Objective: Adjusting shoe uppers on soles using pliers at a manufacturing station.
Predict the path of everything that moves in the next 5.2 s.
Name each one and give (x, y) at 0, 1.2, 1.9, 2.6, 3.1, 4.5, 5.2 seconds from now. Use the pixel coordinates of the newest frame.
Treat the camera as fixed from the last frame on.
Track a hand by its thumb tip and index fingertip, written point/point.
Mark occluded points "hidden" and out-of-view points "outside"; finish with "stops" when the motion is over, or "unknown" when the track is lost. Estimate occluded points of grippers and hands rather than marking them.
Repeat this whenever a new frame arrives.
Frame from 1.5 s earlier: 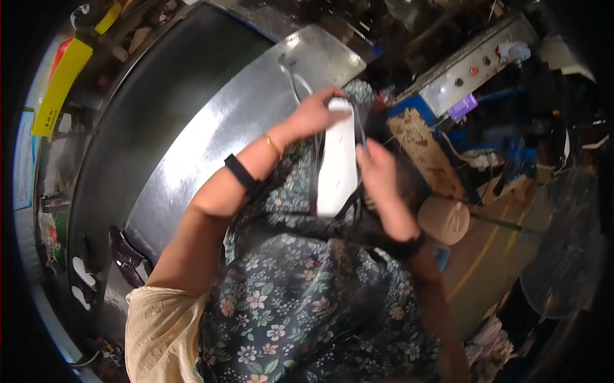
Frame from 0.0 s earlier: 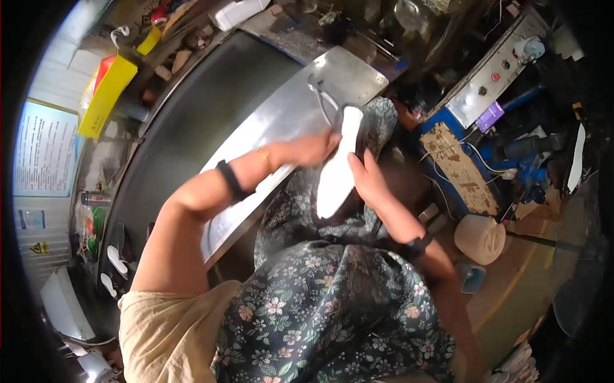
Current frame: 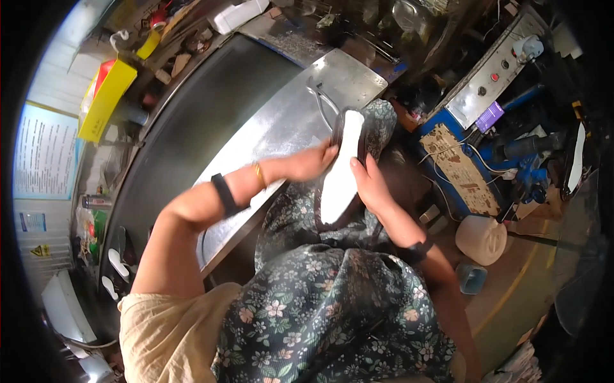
metal lasting pliers: (324, 105) (324, 105) (427, 209) (417, 227) (446, 234) (396, 217) (392, 239)
brown leather shoe with white insole: (342, 168) (370, 212) (373, 215) (384, 224) (382, 228) (355, 216) (360, 218)
left hand: (345, 139)/(339, 136) (379, 217)/(376, 199) (387, 219)/(390, 207) (396, 213)/(400, 211) (403, 221)/(396, 216) (358, 224)/(340, 197) (383, 209)/(376, 203)
right hand: (348, 158)/(354, 148) (369, 166)/(371, 161) (421, 218)/(422, 225) (412, 238)/(418, 235) (430, 249)/(437, 257) (397, 231)/(396, 235) (391, 253)/(400, 256)

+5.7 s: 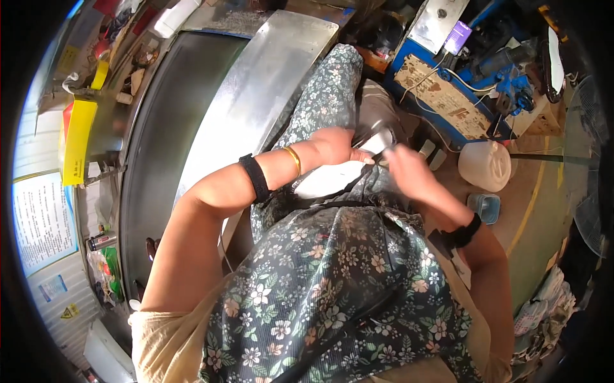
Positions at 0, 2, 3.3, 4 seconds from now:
metal lasting pliers: (384, 159) (275, 68) stops
brown leather shoe with white insole: (341, 170) (238, 113) (227, 110) (215, 108)
brown leather shoe with white insole: (555, 63) (555, 63) (337, 158) outside
left hand: (372, 163)/(350, 144) (265, 129)/(234, 122) (322, 131)/(305, 105) (214, 98)/(210, 94)
right hand: (392, 150)/(400, 157) (363, 94)/(358, 84) (378, 145)/(355, 128) (254, 91)/(257, 64)

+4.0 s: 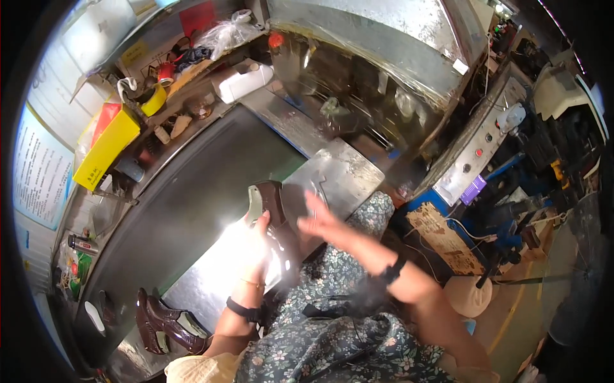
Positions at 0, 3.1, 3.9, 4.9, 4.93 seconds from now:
brown leather shoe with white insole: (275, 233) (559, 216) stops
brown leather shoe with white insole: (178, 326) (353, 289) (360, 275) (344, 271) (343, 270)
left hand: (268, 214)/(262, 203) (350, 215)/(356, 223) (364, 241)/(365, 225) (336, 230)/(324, 241) (339, 230)/(325, 238)
right hand: (304, 222)/(310, 192) (357, 241)/(360, 227) (391, 246)/(373, 248) (350, 259)/(357, 252) (349, 259)/(358, 250)

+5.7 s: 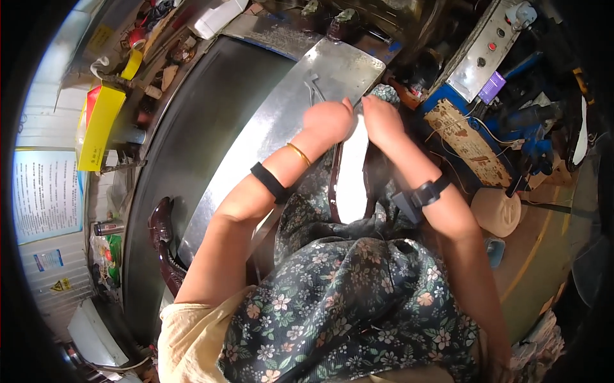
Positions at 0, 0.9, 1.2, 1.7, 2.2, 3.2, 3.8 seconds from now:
brown leather shoe with white insole: (579, 132) (579, 132) (579, 132) (579, 120) (338, 127) (375, 24) (375, 24)
brown leather shoe with white insole: (351, 168) (365, 171) (316, 145) (267, 144) (267, 144) (274, 141) (593, 120)
left hand: (350, 100)/(337, 117) (360, 202)/(354, 181) (314, 167)/(313, 150) (310, 191)/(311, 179) (293, 85)/(330, 74) (257, 119)/(270, 117) (328, 167)/(332, 163)
right hand: (361, 99)/(363, 105) (385, 88)/(366, 100) (440, 68)/(436, 57) (562, 126)/(577, 118) (357, 187)/(377, 123) (319, 118)/(324, 92) (576, 130)/(588, 114)

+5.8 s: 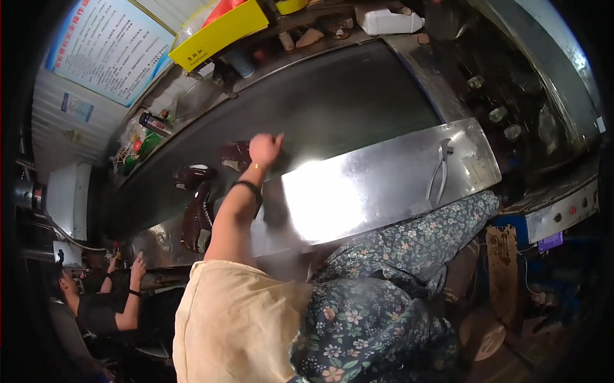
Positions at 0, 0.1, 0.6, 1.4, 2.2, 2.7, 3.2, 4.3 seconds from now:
metal lasting pliers: (439, 172) (439, 172) (439, 172) (439, 172) (439, 172) (439, 172) (439, 172) (528, 270)
brown leather shoe with white insole: (240, 155) (247, 147) (399, 191) (459, 283) (451, 263) (456, 262) (451, 260) (440, 287)
left hand: (283, 142)/(272, 142) (261, 148)/(247, 139) (363, 219)/(365, 177) (479, 246)/(488, 228) (465, 228)/(468, 213) (462, 198)/(466, 210) (443, 248)/(442, 210) (427, 287)/(436, 266)
right hand: (497, 304)/(502, 299) (483, 320)/(489, 316) (478, 194)/(491, 166) (468, 254)/(481, 238) (457, 246)/(458, 246) (452, 251)/(454, 244) (449, 244)/(456, 239) (510, 287)/(499, 291)

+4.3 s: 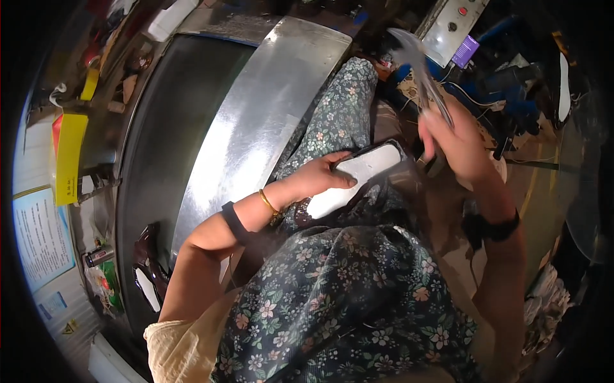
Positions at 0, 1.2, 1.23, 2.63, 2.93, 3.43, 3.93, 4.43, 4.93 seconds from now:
metal lasting pliers: (427, 86) (399, 211) (402, 207) (399, 166) (373, 167) (428, 104) (426, 187) (389, 193) (415, 193)
brown leather shoe with white insole: (353, 179) (359, 190) (358, 189) (348, 186) (347, 174) (349, 168) (369, 183) (370, 181) (365, 186)
left hand: (350, 187)/(348, 160) (371, 174)/(362, 173) (372, 176)/(362, 171) (379, 185)/(355, 165) (346, 188)/(333, 156) (343, 165)/(348, 183) (360, 192)/(351, 168) (363, 193)/(354, 161) (371, 184)/(359, 166)
right hand: (426, 119)/(420, 131) (401, 231)/(403, 223) (403, 227)/(406, 224) (400, 172)/(397, 182) (384, 171)/(389, 185) (432, 127)/(425, 141) (427, 205)/(416, 199) (400, 212)/(402, 206) (414, 212)/(421, 207)

